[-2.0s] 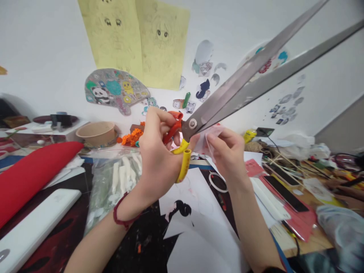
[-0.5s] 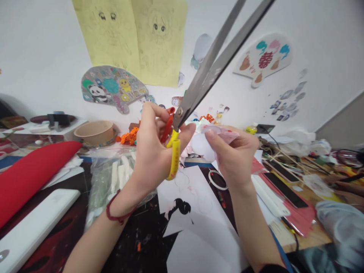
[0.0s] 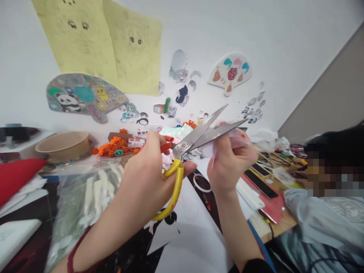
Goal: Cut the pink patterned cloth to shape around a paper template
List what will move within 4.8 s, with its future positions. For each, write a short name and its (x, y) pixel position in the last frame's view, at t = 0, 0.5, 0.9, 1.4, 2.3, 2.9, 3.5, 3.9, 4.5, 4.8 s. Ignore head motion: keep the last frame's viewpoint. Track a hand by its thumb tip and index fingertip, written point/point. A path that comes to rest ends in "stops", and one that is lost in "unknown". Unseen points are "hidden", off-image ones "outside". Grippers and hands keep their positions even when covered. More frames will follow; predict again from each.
large scissors with red and yellow handles: (184, 146) (183, 145) (181, 144) (183, 146) (186, 147) (188, 149) (189, 150) stops
pink patterned cloth with paper template: (230, 140) (226, 144) (221, 144) (226, 145) (225, 146) (234, 146) (235, 146) (230, 149) stops
left hand: (191, 159)/(167, 149) (187, 161)/(163, 151) (186, 160)/(163, 151) (189, 162)/(164, 153) (187, 161)/(168, 151) (187, 166)/(167, 152) (184, 168)/(167, 153) (194, 164)/(170, 155) (190, 164)/(172, 157) (190, 164)/(172, 156)
right hand: (218, 127)/(216, 135) (211, 131)/(211, 137) (207, 131)/(209, 141) (212, 130)/(212, 143) (208, 135)/(212, 138) (213, 139)/(218, 143) (212, 140)/(219, 142) (213, 136)/(216, 150) (214, 138)/(213, 150) (215, 138)/(214, 147)

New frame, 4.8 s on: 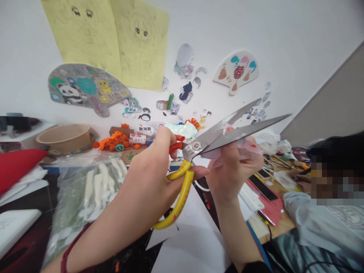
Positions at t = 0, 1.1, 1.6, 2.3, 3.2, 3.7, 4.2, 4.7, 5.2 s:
pink patterned cloth with paper template: (239, 149) (247, 146) (251, 149) stops
right hand: (223, 136)/(222, 145) (228, 135)/(229, 145) (230, 135)/(230, 148) (230, 135)/(234, 140) (229, 138)/(233, 143) (228, 136)/(232, 141) (228, 134)/(229, 142) (234, 133)/(235, 149) (231, 134)/(230, 148)

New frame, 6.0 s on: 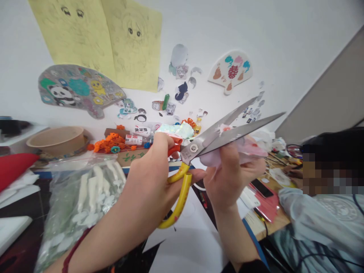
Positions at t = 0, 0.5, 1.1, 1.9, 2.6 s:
pink patterned cloth with paper template: (239, 149) (241, 150) (245, 150) (249, 151) (251, 151)
left hand: (192, 165)/(175, 154) (192, 167)/(173, 156) (185, 170)/(169, 158) (188, 171)/(171, 158) (188, 171)/(169, 163)
right hand: (217, 135)/(219, 149) (225, 134)/(223, 143) (224, 137)/(226, 142) (226, 138)/(228, 145) (229, 141)/(227, 145)

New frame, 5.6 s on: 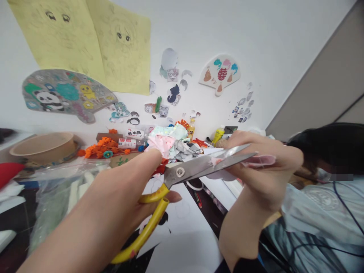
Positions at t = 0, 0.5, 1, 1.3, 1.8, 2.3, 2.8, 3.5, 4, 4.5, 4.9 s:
large scissors with red and yellow handles: hidden (167, 150) (163, 137) (148, 136) (140, 128) (149, 131) (145, 129) (161, 134) (166, 139) (171, 143) (171, 143)
pink patterned cloth with paper template: (239, 162) (231, 162) (207, 156) (202, 155) (191, 154) (172, 153) (167, 148) (186, 137) (196, 135) (202, 139) (204, 138)
right hand: (216, 161)/(224, 162) (214, 157)/(222, 161) (198, 150)/(197, 147) (194, 144)/(191, 145) (185, 142)/(182, 144) (163, 147)/(164, 145) (162, 139)/(171, 151) (182, 128)/(186, 136) (191, 128)/(191, 126) (193, 131)/(195, 130) (193, 132)/(193, 129)

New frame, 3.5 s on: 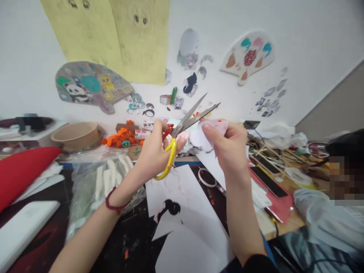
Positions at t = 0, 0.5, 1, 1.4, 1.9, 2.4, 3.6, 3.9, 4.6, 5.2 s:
large scissors with red and yellow handles: (179, 127) (186, 134) (191, 139) (191, 139) (192, 141) (192, 141) (170, 127) (164, 124) (171, 129) (193, 145)
pink patterned cloth with paper template: (207, 133) (221, 132) (229, 137) (232, 137) (237, 138) (239, 140) (198, 156) (192, 156) (209, 143) (235, 126)
left hand: (185, 137)/(168, 135) (196, 149)/(174, 142) (198, 153)/(176, 145) (202, 154)/(176, 144) (200, 155)/(177, 148) (201, 155)/(178, 149) (191, 154)/(162, 141) (188, 150)/(158, 136) (183, 140)/(162, 137) (197, 155)/(179, 141)
right hand: (203, 123)/(206, 131) (217, 124)/(216, 122) (219, 127)/(221, 126) (220, 129)/(219, 125) (221, 127)/(225, 128) (220, 130)/(225, 131) (198, 137)/(199, 139) (198, 137)/(196, 136) (206, 132)/(210, 130) (218, 127)/(222, 124)

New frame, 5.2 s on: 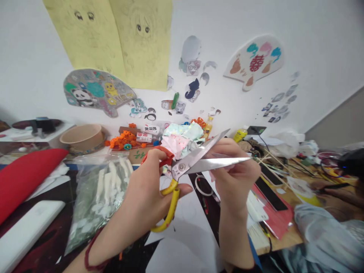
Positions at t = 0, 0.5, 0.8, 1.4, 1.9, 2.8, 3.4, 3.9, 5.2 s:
pink patterned cloth with paper template: (219, 157) (206, 168) (203, 168) (205, 170) (205, 171) (212, 170) (212, 161) (216, 173) (218, 175)
left hand: (185, 178)/(168, 162) (186, 178)/(164, 165) (185, 177)/(166, 165) (187, 179)/(167, 167) (184, 179)/(167, 168) (184, 180)/(167, 174) (178, 184)/(167, 164) (186, 185)/(167, 167) (191, 187)/(171, 172)
right hand: (204, 155)/(206, 155) (197, 156)/(198, 156) (197, 156)/(197, 156) (196, 157)/(197, 158) (198, 157)/(197, 159) (200, 159)/(201, 160) (199, 159)/(201, 158) (199, 162)/(200, 161) (202, 162)/(203, 163)

